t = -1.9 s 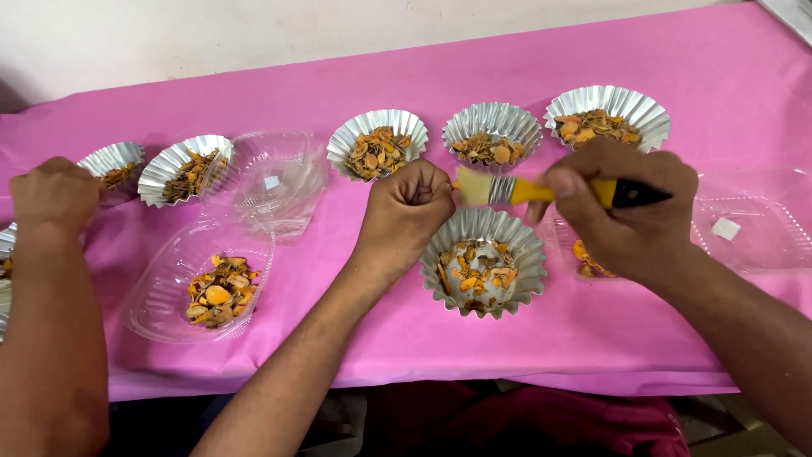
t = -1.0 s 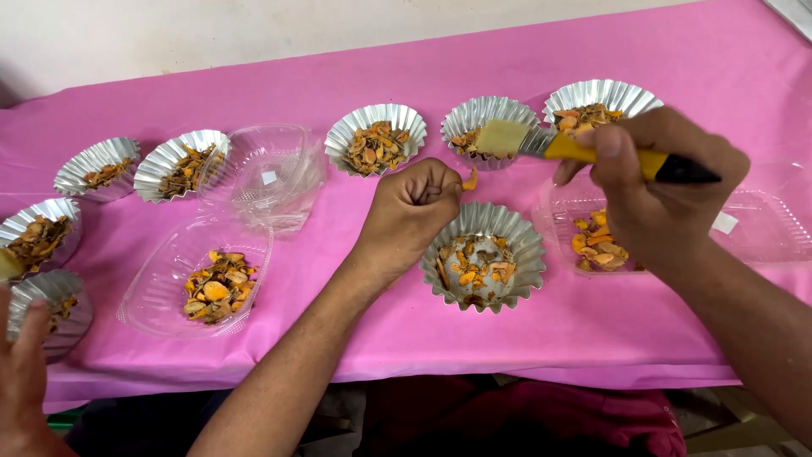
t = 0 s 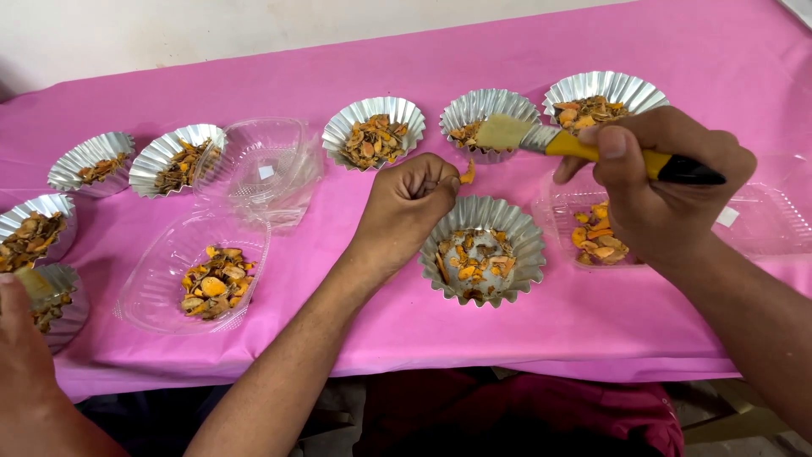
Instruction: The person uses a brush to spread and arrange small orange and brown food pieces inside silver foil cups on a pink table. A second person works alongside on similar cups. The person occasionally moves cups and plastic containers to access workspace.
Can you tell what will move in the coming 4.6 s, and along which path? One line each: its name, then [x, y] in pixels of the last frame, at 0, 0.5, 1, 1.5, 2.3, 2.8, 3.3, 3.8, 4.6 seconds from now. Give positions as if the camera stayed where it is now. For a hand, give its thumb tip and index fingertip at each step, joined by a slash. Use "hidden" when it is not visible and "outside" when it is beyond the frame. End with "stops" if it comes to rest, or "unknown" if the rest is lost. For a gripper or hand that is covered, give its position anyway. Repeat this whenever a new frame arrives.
yellow-handled paintbrush: [594, 150] [581, 173] [562, 195] [575, 166] [510, 165] [626, 163] [612, 148] [594, 165] [576, 134]
thin curved orange dried slice: [468, 173] [467, 169] [468, 172] [466, 184] [496, 202] hidden hidden hidden hidden
left hand: [451, 192]/[451, 200] [450, 194]/[444, 204] [454, 188]/[452, 202] [455, 196]/[450, 205] [484, 201]/[483, 216] [483, 225]/[467, 248] [491, 239]/[484, 257] [448, 188]/[431, 208] [436, 188]/[436, 198]
right hand: [602, 135]/[593, 160] [593, 141]/[581, 182] [572, 172]/[557, 192] [586, 138]/[573, 174] [500, 190]/[506, 195] [615, 185]/[608, 188] [600, 169]/[590, 175] [603, 157]/[578, 140] [570, 117]/[556, 131]

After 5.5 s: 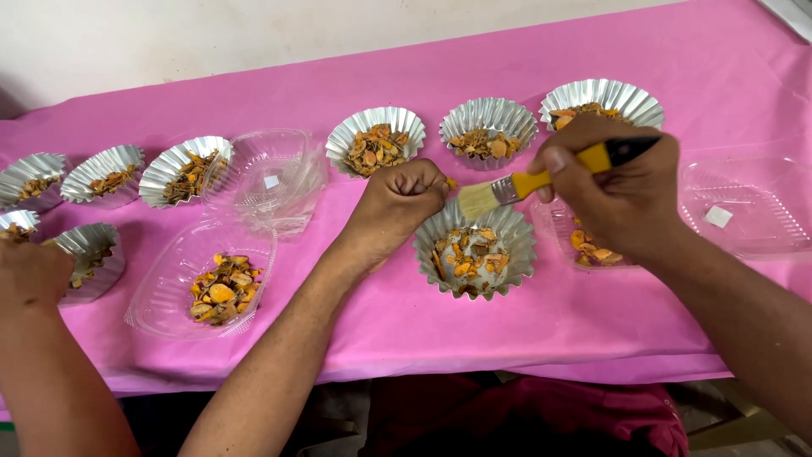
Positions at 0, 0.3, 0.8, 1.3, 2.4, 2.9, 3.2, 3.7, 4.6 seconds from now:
yellow-handled paintbrush: [553, 175] [551, 152] [538, 185] [559, 169] [496, 156] [499, 157] [540, 154] [545, 170] [558, 158]
small orange dried slice: [450, 183] [451, 181] [447, 181] [447, 179] [467, 203] [474, 194] [461, 184] [459, 178] [456, 169]
left hand: [443, 194]/[435, 207] [444, 192]/[426, 205] [442, 193]/[430, 205] [440, 192]/[432, 206] [462, 207]/[468, 212] [470, 200]/[477, 206] [451, 195]/[455, 198] [454, 178]/[456, 189] [453, 170]/[462, 180]
right hand: [545, 153]/[535, 168] [540, 157]/[536, 150] [541, 163]/[531, 170] [557, 147]/[542, 158] [484, 202]/[471, 193] [481, 200]/[479, 195] [535, 154]/[516, 154] [544, 134]/[527, 167] [556, 128]/[535, 155]

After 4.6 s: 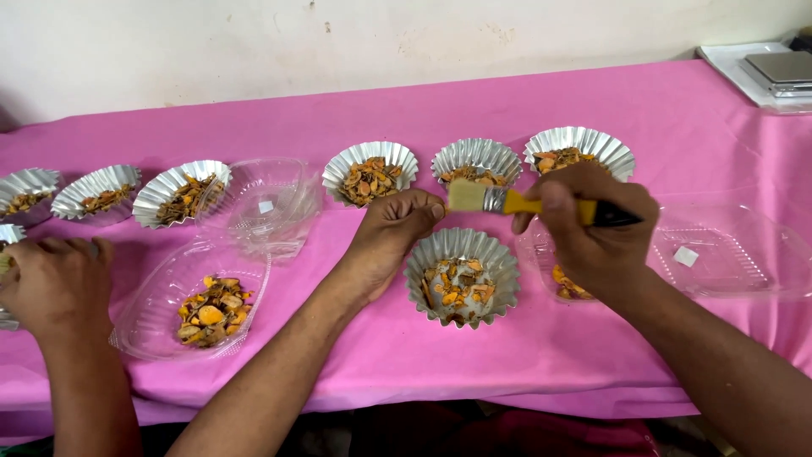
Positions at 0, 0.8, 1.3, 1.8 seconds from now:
yellow-handled paintbrush: [539, 206] [545, 220] [531, 227] [564, 188]
right hand: [537, 180]/[519, 202] [543, 205]/[525, 221] [541, 207]/[524, 227] [542, 188]/[527, 198]

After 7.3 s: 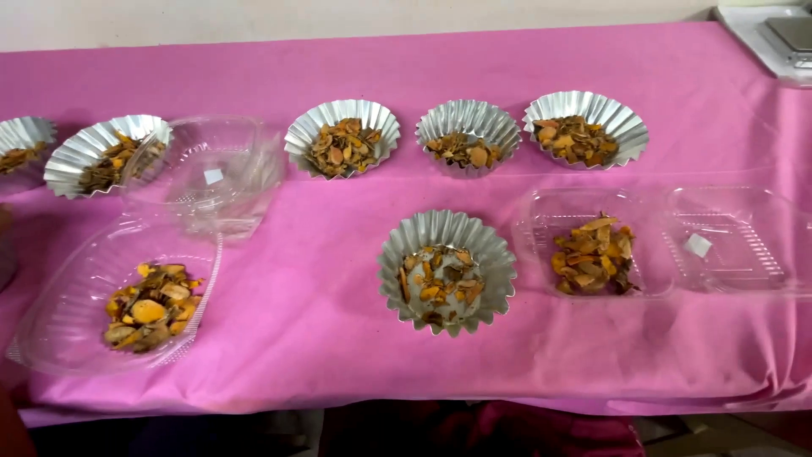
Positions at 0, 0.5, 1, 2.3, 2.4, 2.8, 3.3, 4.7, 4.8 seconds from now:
yellow-handled paintbrush: hidden hidden [697, 327] [661, 281] [659, 285] [657, 290] [649, 292] [624, 65] [591, 77]

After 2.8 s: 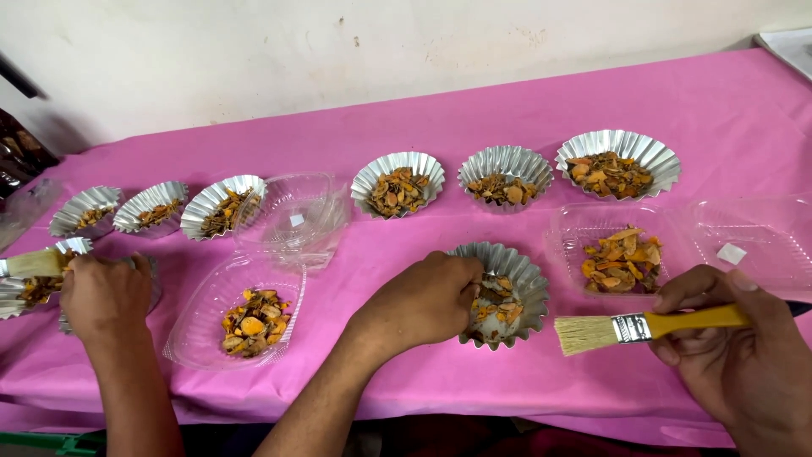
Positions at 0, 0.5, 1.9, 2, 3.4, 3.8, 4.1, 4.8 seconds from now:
yellow-handled paintbrush: [679, 321] [675, 323] [593, 133] [575, 141] [565, 197] [552, 220] [552, 229] [559, 233]
flat orange dried slice: hidden hidden [482, 203] [472, 201] [486, 268] [478, 247] stops
left hand: [459, 291]/[453, 309] [456, 303]/[465, 303] [472, 199]/[462, 208] [467, 203]/[468, 202] [483, 261]/[483, 269] [472, 244]/[469, 251] [474, 248]/[468, 257] [465, 249]/[474, 256]
right hand: [731, 275]/[675, 315] [725, 279]/[672, 316] [586, 132]/[580, 125] [584, 134]/[571, 133] [553, 174]/[545, 195] [529, 212]/[537, 222] [534, 216]/[540, 232] [548, 211]/[553, 233]

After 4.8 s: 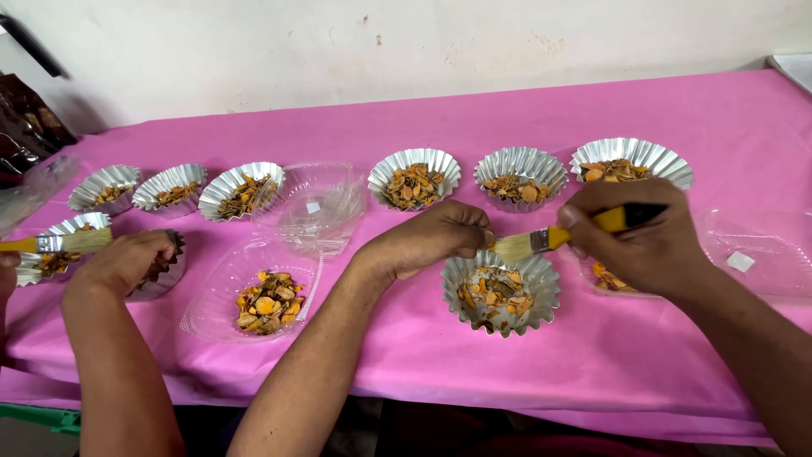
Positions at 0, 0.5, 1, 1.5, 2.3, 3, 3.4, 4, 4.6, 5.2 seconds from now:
yellow-handled paintbrush: [577, 230] [591, 209] [583, 209] [596, 197] [604, 200] [607, 199] [594, 207] [592, 192] [568, 179] [529, 201]
left hand: [480, 244]/[489, 251] [480, 244]/[486, 249] [494, 239]/[485, 249] [493, 236]/[482, 245] [489, 239]/[489, 248] [489, 239]/[491, 249] [491, 241]/[485, 250] [494, 239]/[469, 248] [495, 230]/[496, 235] [499, 224]/[498, 233]
right hand: [567, 208]/[571, 230] [566, 197]/[581, 213] [565, 194]/[576, 220] [594, 164]/[604, 209] [598, 175]/[591, 196] [603, 174]/[601, 192] [593, 182]/[586, 201] [581, 168]/[574, 186] [552, 202]/[538, 199] [519, 229]/[508, 224]

